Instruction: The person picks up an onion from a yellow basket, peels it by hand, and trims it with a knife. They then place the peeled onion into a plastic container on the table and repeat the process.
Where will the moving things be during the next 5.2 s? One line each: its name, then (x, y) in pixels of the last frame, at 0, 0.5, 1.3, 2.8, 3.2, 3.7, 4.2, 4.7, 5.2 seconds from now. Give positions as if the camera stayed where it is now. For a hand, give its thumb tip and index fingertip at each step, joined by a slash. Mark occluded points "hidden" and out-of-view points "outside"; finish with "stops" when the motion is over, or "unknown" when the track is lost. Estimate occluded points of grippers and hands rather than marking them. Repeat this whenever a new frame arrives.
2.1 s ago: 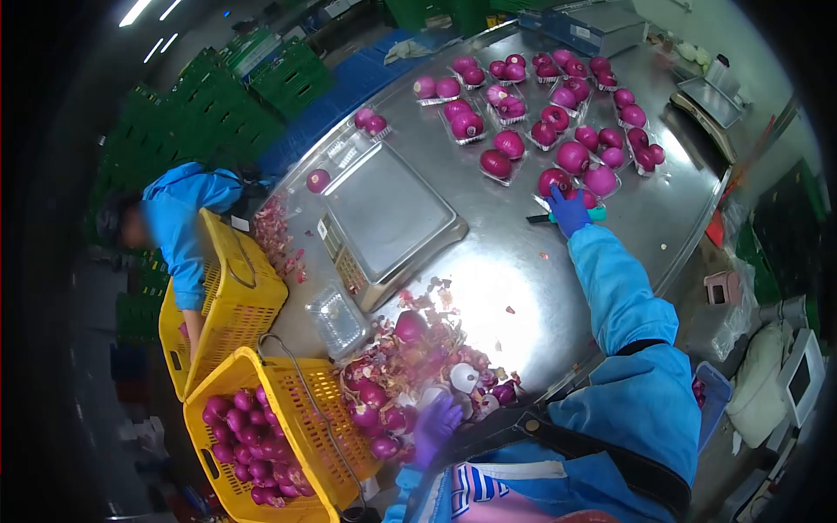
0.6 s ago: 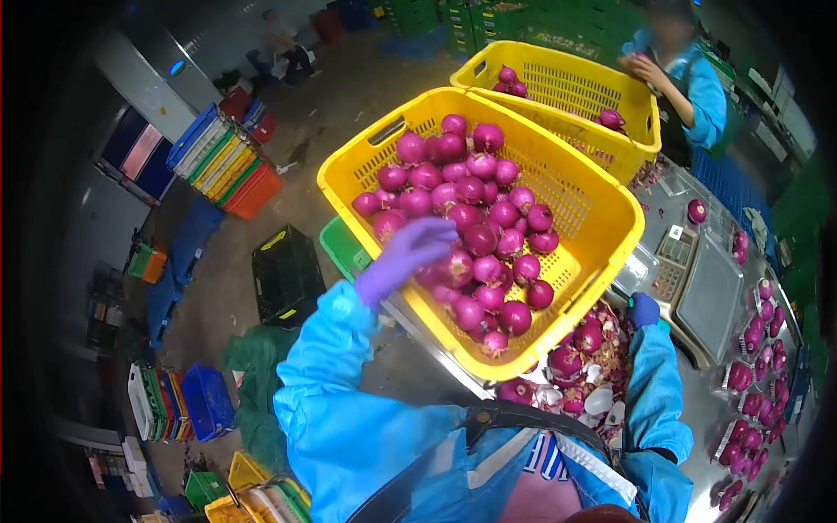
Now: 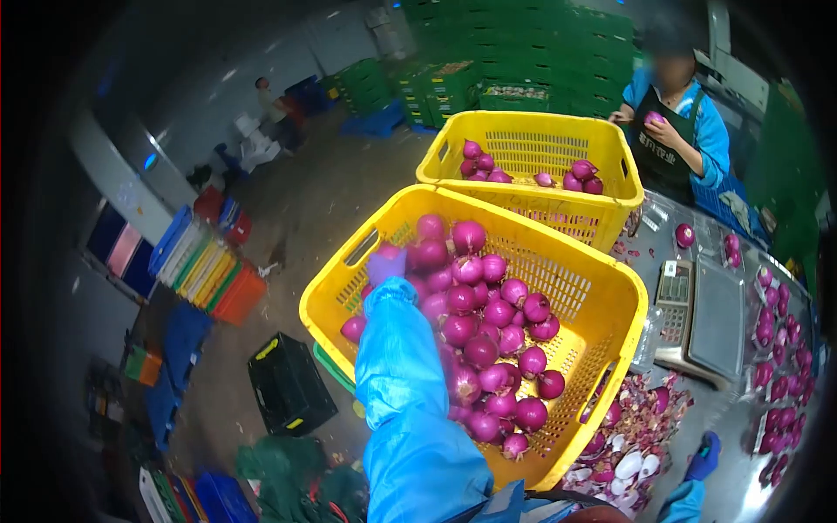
small knife with teal handle: (705, 450) (708, 439) (654, 492) (653, 482) (632, 491) (651, 469) (703, 489) (711, 472) (719, 454)
bright purple onion: (388, 255) (379, 222) (620, 482) (608, 470) (605, 486) (599, 489) (700, 464) (728, 473) (714, 438)
left hand: (409, 251)/(379, 256) (374, 215)/(375, 212) (635, 515)/(637, 466) (606, 488)/(614, 466) (613, 513)/(617, 470) (606, 518)/(610, 476) (642, 505)/(644, 472) (630, 496)/(632, 483) (581, 468)/(588, 431)
right hand: (705, 444)/(709, 434) (705, 438)/(716, 421) (651, 490)/(652, 470) (645, 488)/(649, 462) (631, 496)/(634, 466) (647, 479)/(654, 453) (715, 471)/(705, 467) (728, 469)/(745, 461) (718, 432)/(725, 430)

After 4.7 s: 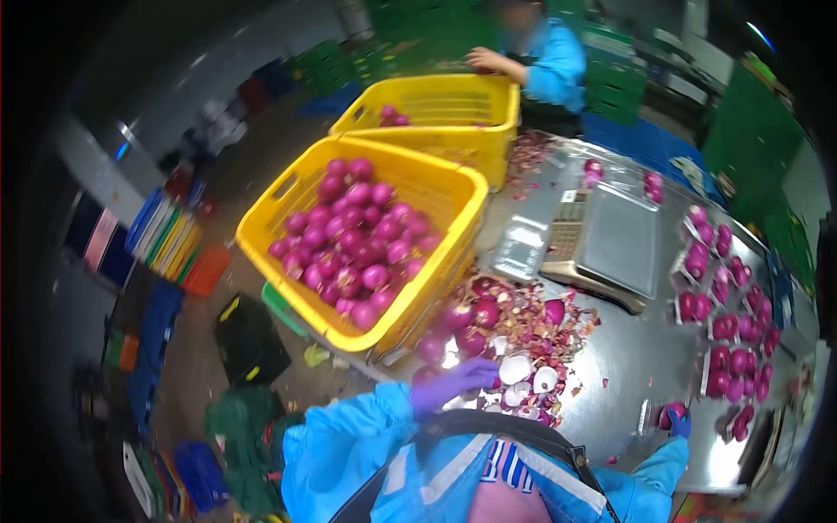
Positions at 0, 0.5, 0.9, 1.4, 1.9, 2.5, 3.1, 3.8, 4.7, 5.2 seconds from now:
small knife with teal handle: (625, 392) (633, 374) (639, 359) (624, 389) (595, 348) (533, 347) (542, 351) (534, 338) (534, 353) (520, 354)
bright purple onion: (672, 416) (642, 370) (627, 355) stops
dark red onion: hidden hidden hidden (342, 187) (322, 150) (455, 359) (444, 329) stops
left hand: (488, 380)/(498, 373) (369, 287)/(383, 263) (338, 219)/(331, 208) (344, 177)/(325, 182) (288, 150)/(309, 141) (435, 370)/(464, 337) (356, 209)/(346, 192) (409, 276)/(416, 265) (344, 241)/(355, 223) (298, 264)/(297, 255)
right hand: (669, 410)/(690, 404) (642, 360)/(655, 362) (628, 354)/(635, 351) (611, 379)/(615, 375) (584, 343)/(587, 339) (510, 345)/(509, 332) (523, 351)/(522, 344) (516, 340)/(516, 335) (516, 353)/(517, 346) (504, 355)/(504, 347)

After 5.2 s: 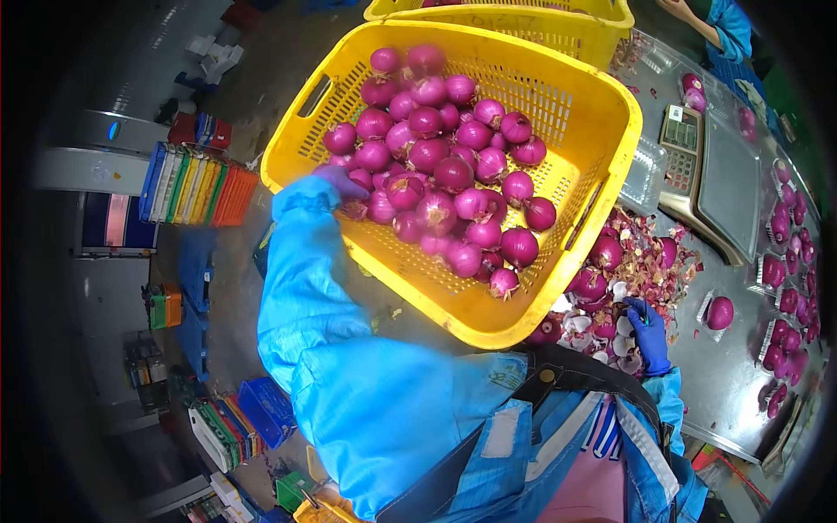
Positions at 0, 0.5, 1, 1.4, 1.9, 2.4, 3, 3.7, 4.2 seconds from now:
small knife with teal handle: (645, 314) (646, 316) (640, 368) (640, 363) (656, 367) (641, 352) (650, 331) (654, 337) (648, 347)
red onion: (351, 199) (377, 148) (624, 380) (633, 384) (629, 337) (642, 357) (626, 379) (630, 358) (632, 363)
left hand: (358, 199)/(353, 184) (390, 170)/(381, 121) (612, 386)/(638, 341) (619, 382)/(642, 351) (609, 309)/(621, 297) (628, 354)/(638, 325) (612, 395)/(634, 349) (625, 371)/(628, 324) (617, 343)/(632, 333)
right hand: (629, 312)/(628, 301) (631, 312)/(630, 300) (636, 372)/(644, 334) (644, 366)/(648, 327) (648, 367)/(660, 334) (640, 357)/(656, 320) (645, 347)/(656, 317) (651, 347)/(660, 316) (643, 354)/(654, 321)

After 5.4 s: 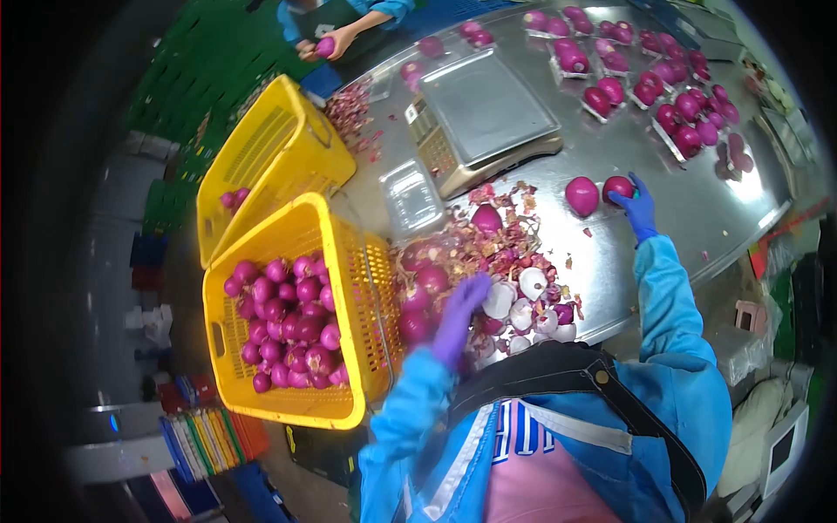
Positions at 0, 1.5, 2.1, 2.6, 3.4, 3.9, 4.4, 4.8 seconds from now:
small knife with teal handle: hidden (636, 261) (651, 215) (579, 237) (462, 350) (488, 328) (470, 347) (472, 362)
red onion: (617, 191) (630, 275) (632, 258) (633, 244) stops
large purple onion: (319, 358) (319, 358) (319, 358) (317, 361) (431, 371) (430, 374) (434, 351) (450, 368)
left hand: (484, 290)/(485, 276) (551, 323)/(557, 293) (345, 403)/(330, 373) (326, 375)/(311, 361) (450, 394)/(410, 353) (445, 390)/(406, 359) (429, 369)/(429, 333) (471, 394)/(438, 346)
right hand: (610, 196)/(627, 173) (622, 280)/(645, 243) (636, 214)/(654, 208) (569, 240)/(566, 224) (466, 356)/(440, 330) (471, 341)/(460, 319) (459, 362)/(431, 325) (484, 357)/(441, 333)

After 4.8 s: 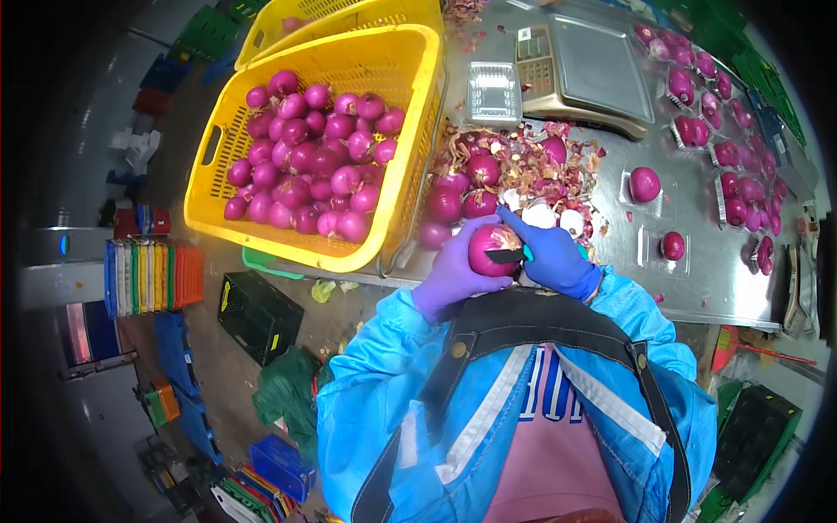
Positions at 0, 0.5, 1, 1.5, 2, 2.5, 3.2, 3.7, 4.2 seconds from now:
small knife with teal handle: (517, 255) (549, 226) (536, 232) (536, 235) (541, 225) (535, 236) (544, 231) (548, 229) (534, 245)
large purple onion: (494, 250) (472, 248) (485, 251) (484, 250) (475, 245) (485, 246) (494, 245) (499, 245) (484, 245)
left hand: (511, 284)/(498, 218) (491, 283)/(478, 218) (495, 275)/(494, 219) (491, 274)/(494, 223) (484, 268)/(484, 220) (482, 264)/(498, 225) (501, 268)/(497, 212) (510, 270)/(504, 216) (458, 243)/(492, 219)
right hand: (529, 257)/(502, 209) (553, 236)/(544, 200) (508, 254)/(508, 237) (510, 247)/(504, 226) (515, 235)/(514, 231) (512, 238)/(513, 237) (514, 257)/(515, 218) (516, 238)/(517, 228) (528, 253)/(515, 212)

